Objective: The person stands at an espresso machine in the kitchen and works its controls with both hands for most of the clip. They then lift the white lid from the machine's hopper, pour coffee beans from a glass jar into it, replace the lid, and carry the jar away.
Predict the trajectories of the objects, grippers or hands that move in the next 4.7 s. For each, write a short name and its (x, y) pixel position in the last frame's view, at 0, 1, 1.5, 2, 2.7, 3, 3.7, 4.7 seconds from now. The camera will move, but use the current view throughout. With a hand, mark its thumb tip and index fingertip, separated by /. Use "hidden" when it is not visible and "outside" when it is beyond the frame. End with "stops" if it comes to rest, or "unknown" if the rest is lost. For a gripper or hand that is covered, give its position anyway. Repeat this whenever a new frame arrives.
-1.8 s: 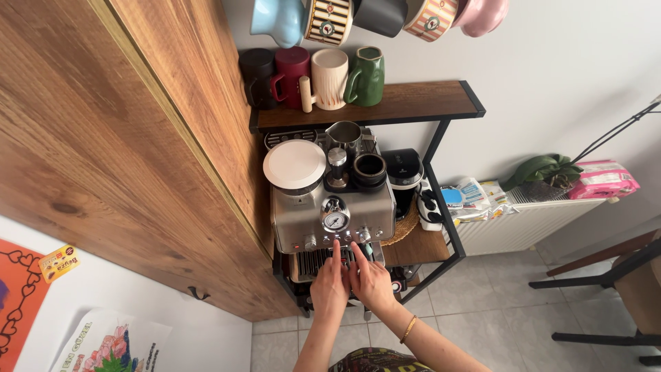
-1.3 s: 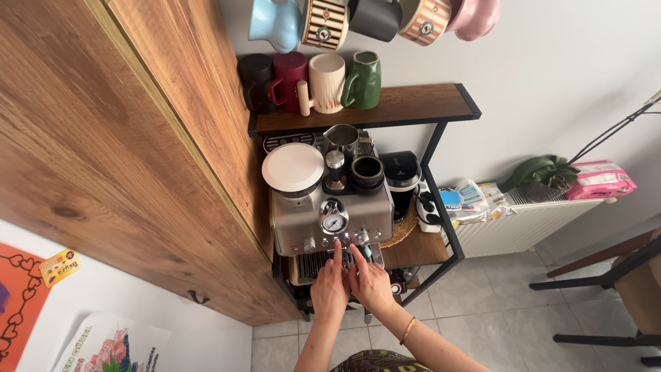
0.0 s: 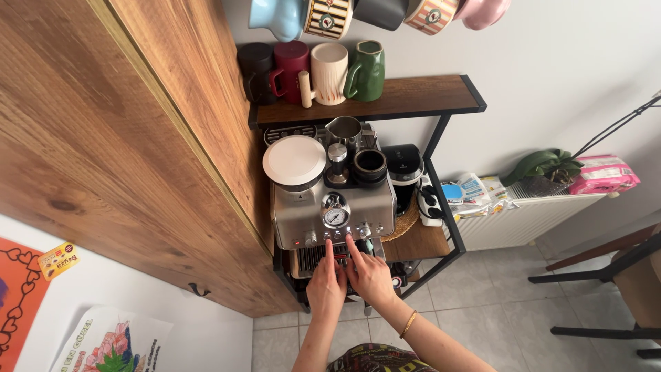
right hand: (350, 262)/(350, 234) (348, 264)/(350, 258) (348, 263)/(349, 257) (348, 263)/(348, 257) (350, 262)/(349, 234) (351, 261)/(350, 234) (349, 263)/(349, 253) (349, 263)/(350, 252)

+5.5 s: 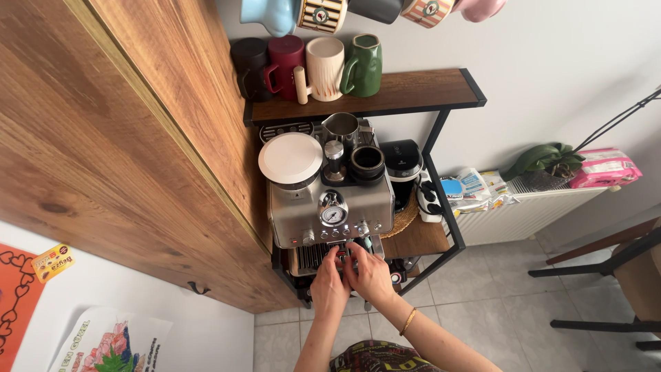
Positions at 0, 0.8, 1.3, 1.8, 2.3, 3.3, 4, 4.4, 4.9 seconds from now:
right hand: (347, 261)/(350, 248) (347, 260)/(347, 236) (347, 260)/(347, 236) (347, 261)/(350, 242) (346, 261)/(351, 258) (346, 262)/(350, 252) (345, 268)/(331, 245) stops

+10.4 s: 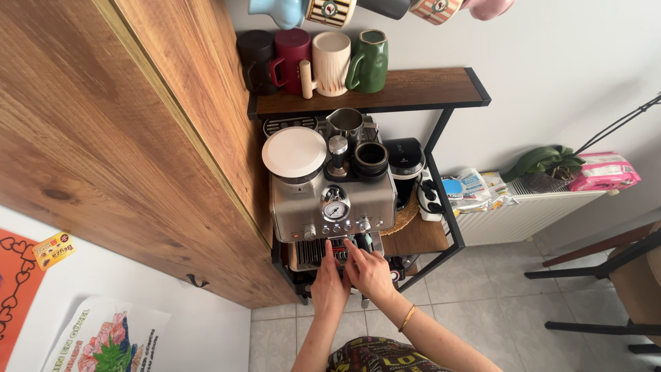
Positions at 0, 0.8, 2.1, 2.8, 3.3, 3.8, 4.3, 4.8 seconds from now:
left hand: (344, 272)/(324, 242) (344, 266)/(325, 240) (308, 247)/(294, 241) (308, 247)/(295, 240) (325, 256)/(315, 243) (330, 261)/(316, 237) (332, 261)/(316, 238) (339, 258)/(324, 231)
right hand: (349, 258)/(347, 238) (345, 262)/(355, 270) (313, 243)/(315, 229) (312, 244)/(313, 229) (334, 247)/(332, 233) (334, 252)/(326, 230) (334, 252)/(329, 234) (347, 248)/(345, 237)

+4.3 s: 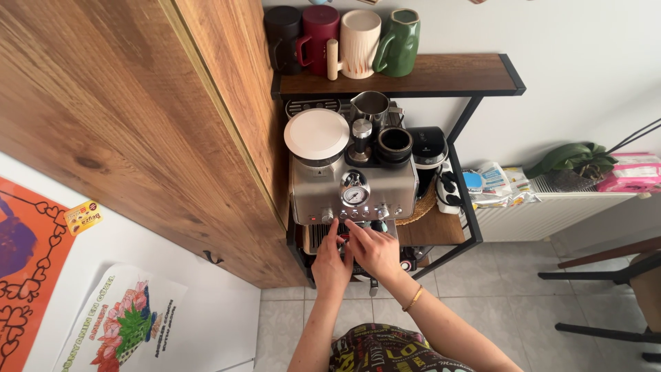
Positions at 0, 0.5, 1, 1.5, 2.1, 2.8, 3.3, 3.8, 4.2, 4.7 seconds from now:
left hand: (348, 245)/(334, 220) (355, 242)/(342, 214) (353, 247)/(343, 216) (354, 254)/(344, 221) (348, 246)/(343, 213) (355, 252)/(349, 242) (354, 251)/(345, 218) (356, 251)/(345, 217) (365, 249)/(360, 216) (363, 249)/(358, 216)
right hand: (352, 235)/(347, 217) (364, 232)/(363, 221) (356, 239)/(359, 235) (354, 241)/(361, 242) (356, 241)/(363, 242) (357, 240)/(360, 234) (358, 241)/(355, 213) (362, 240)/(358, 222) (366, 236)/(368, 209) (368, 236)/(368, 210)

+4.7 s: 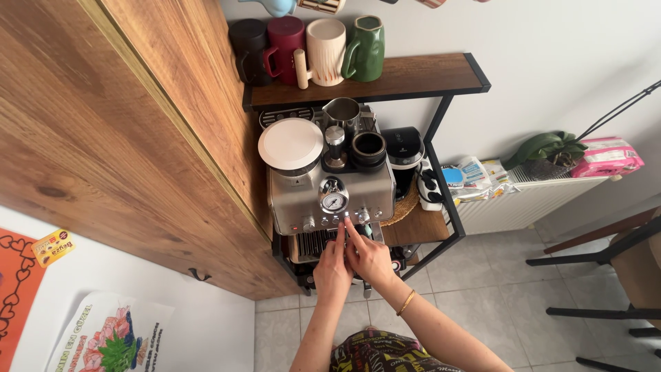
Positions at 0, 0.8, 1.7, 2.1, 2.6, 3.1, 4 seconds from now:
right hand: (349, 244)/(346, 217) (349, 243)/(346, 218) (345, 248)/(348, 241) (349, 244)/(347, 218) (350, 244)/(347, 218) (344, 250)/(348, 247) (342, 248)/(349, 249)

